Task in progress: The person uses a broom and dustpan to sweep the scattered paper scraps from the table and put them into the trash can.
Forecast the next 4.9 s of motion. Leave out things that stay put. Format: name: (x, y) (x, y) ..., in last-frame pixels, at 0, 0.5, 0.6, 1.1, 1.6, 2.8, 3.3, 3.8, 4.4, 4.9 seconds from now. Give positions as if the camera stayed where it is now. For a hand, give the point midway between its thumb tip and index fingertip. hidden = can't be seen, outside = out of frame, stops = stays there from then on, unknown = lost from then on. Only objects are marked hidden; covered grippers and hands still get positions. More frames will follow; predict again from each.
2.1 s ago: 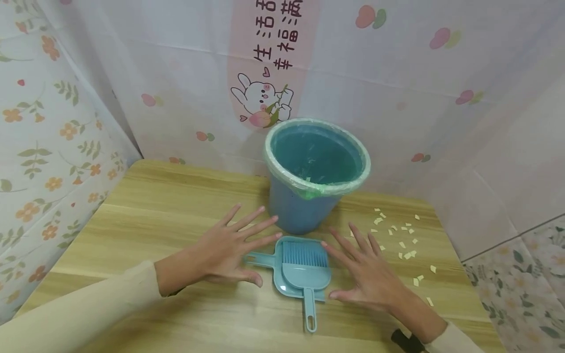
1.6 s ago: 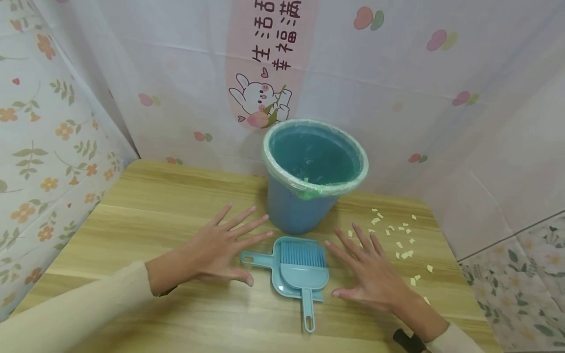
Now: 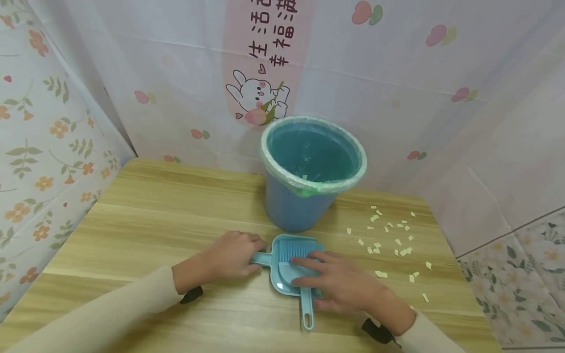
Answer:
light blue hand brush: (303, 272) (303, 271) (303, 271) (303, 271) (301, 270) (376, 237) (391, 232) (390, 235) (379, 232) (360, 228)
bunch of yellow paper scraps: (372, 239) (372, 239) (372, 239) (372, 239) (372, 239) (372, 239) (372, 239) (372, 239) (368, 243) (359, 241)
right hand: (303, 295) (303, 298) (303, 299) (305, 294) (304, 288) (383, 227) (396, 223) (394, 226) (382, 222) (367, 224)

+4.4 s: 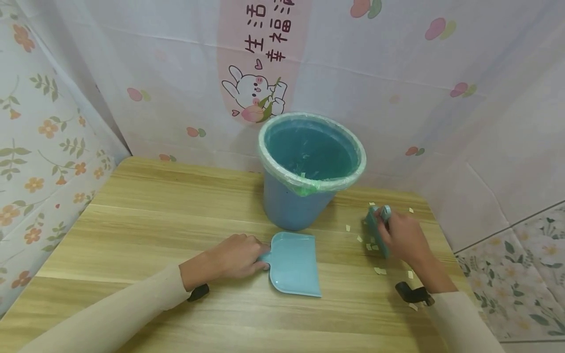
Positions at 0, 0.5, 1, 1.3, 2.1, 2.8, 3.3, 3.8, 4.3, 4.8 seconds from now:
light blue hand brush: (378, 229) (359, 225) (348, 241) (344, 246) (363, 249) (347, 233) (339, 243) (350, 249) (333, 249) (322, 250)
bunch of yellow paper scraps: (367, 241) (359, 239) (350, 252) (347, 258) (345, 257) (337, 253) (336, 255) (335, 257) (330, 259) (316, 264)
right hand: (381, 219) (366, 222) (357, 242) (354, 247) (364, 241) (354, 231) (348, 246) (354, 244) (336, 249) (325, 247)

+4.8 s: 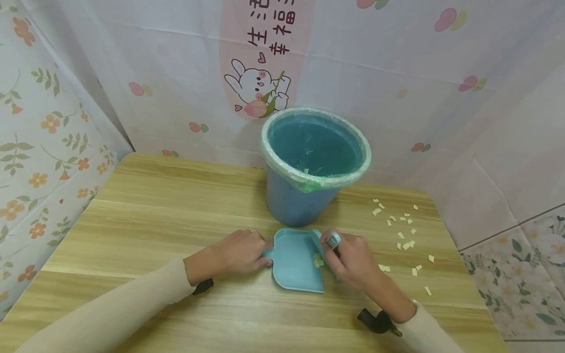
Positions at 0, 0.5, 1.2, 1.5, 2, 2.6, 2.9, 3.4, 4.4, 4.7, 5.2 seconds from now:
light blue dustpan: (296, 259) (296, 259) (296, 259) (296, 259) (293, 262) (304, 257) (319, 249) (334, 230) (314, 132) (300, 119) (302, 127)
light blue hand brush: (325, 247) (309, 246) (344, 240) (346, 242) (346, 243) (347, 244) (353, 236) (343, 270) (345, 244) stops
bunch of yellow paper scraps: (319, 261) (296, 259) (295, 255) (295, 255) (293, 258) (302, 254) (314, 246) (331, 226) (312, 131) (299, 119) (304, 155)
left hand: (269, 261) (269, 262) (270, 261) (270, 261) (264, 264) (267, 255) (275, 245) (285, 220) (279, 132) (273, 125) (278, 112)
right hand: (328, 244) (320, 237) (355, 226) (356, 228) (357, 229) (358, 229) (358, 229) (364, 231) (357, 229) stops

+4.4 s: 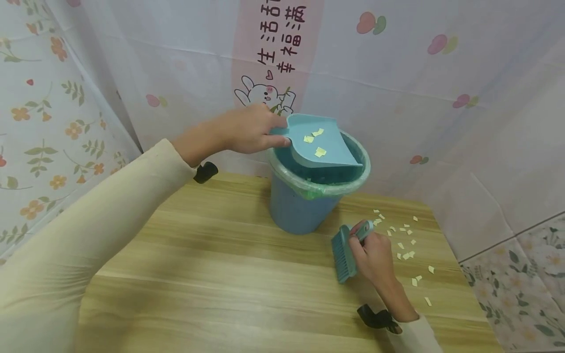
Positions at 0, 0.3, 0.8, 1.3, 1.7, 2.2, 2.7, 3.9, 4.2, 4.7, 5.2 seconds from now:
light blue dustpan: (317, 142) (304, 130) (305, 137) (308, 140) (308, 141) (309, 141) (309, 138) (314, 170) (320, 192) (318, 235) (305, 268)
light blue hand brush: (346, 251) (346, 251) (346, 252) (345, 252) (345, 252) (345, 252) (345, 252) (345, 252) (345, 256) (363, 234) (346, 252)
bunch of yellow paper scraps: (315, 141) (303, 130) (307, 164) hidden hidden hidden hidden hidden hidden hidden hidden
left hand: (284, 142) (279, 135) (284, 123) (288, 125) (287, 126) (287, 129) (285, 127) (272, 169) (276, 191) (273, 230) (268, 262)

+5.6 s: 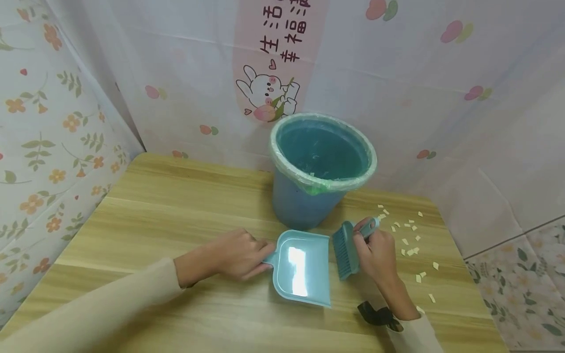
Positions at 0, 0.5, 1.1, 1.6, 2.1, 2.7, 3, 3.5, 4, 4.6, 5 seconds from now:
light blue hand brush: (348, 248) (347, 248) (348, 247) (348, 247) (370, 246) (443, 269) (452, 287) (424, 281) (403, 267) (377, 254) (377, 241)
bunch of yellow paper scraps: hidden hidden (410, 264) (410, 264) (410, 264) (410, 264) (410, 264) (404, 263) (387, 273) (361, 256) (360, 257)
right hand: (362, 233) (362, 233) (361, 233) (360, 233) (383, 232) (451, 258) (457, 268) (434, 264) (409, 253) (386, 239) (382, 234)

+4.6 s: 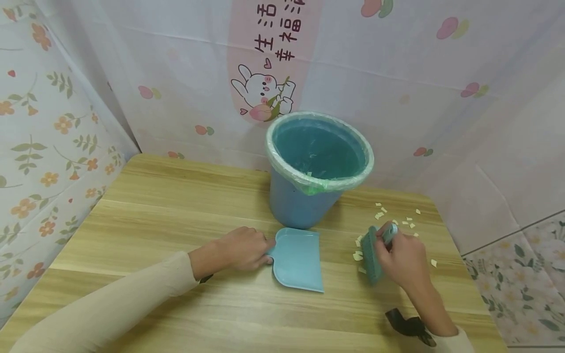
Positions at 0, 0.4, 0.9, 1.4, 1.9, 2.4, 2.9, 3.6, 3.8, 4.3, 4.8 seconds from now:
light blue hand brush: (375, 253) (375, 240) (361, 250) (374, 258) (360, 256) (340, 253) (323, 249) (346, 250) (346, 259) (324, 245) (344, 242)
bunch of yellow paper scraps: (359, 256) (358, 256) (355, 261) (353, 262) (344, 257) (327, 256) (308, 256) (300, 258) stops
right hand: (384, 238) (380, 233) (369, 253) (377, 251) (362, 246) (345, 245) (331, 245) (352, 245) (349, 249) (334, 235) (355, 232)

